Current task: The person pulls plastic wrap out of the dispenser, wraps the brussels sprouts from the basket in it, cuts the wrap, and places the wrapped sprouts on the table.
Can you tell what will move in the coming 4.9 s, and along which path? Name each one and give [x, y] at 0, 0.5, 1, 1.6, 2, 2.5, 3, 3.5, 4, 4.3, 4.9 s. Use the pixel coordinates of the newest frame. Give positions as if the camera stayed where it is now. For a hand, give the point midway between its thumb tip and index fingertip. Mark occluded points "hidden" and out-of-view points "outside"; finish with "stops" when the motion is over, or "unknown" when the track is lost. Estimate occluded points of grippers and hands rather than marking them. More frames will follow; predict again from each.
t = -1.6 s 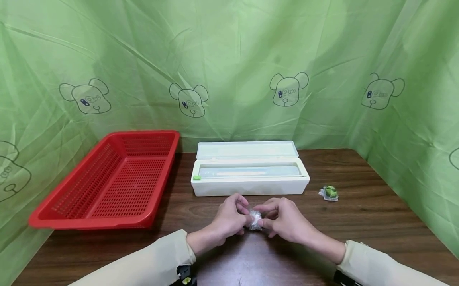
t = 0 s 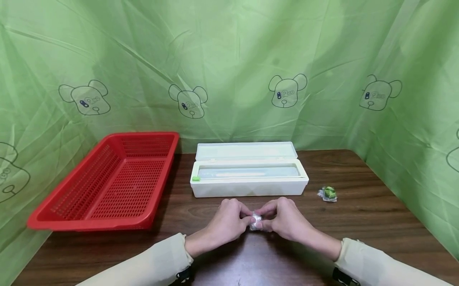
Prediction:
plastic-wrapped brussels sprout: [256, 222] [255, 223] [259, 223] [251, 221] [246, 220] [246, 216] [245, 225] stops
left hand: [255, 221] [254, 223] [253, 219] [249, 220] [244, 223] [245, 221] [245, 228] stops

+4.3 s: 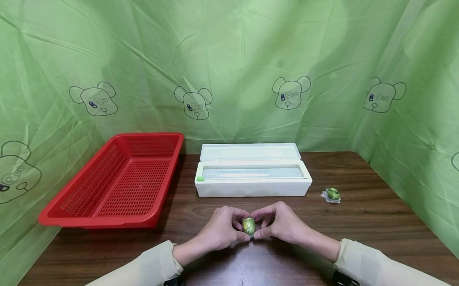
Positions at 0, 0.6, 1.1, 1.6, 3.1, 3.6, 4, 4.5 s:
plastic-wrapped brussels sprout: [332, 195] [332, 195] [332, 195] [332, 195] [331, 195] [321, 199] [307, 206] [286, 215]
left hand: [250, 231] [247, 230] [238, 224] [233, 214] [297, 207] [298, 205] [294, 204] [280, 200]
right hand: [251, 229] [255, 225] [282, 212] [318, 196] [335, 195] [326, 199] [311, 207] [288, 218]

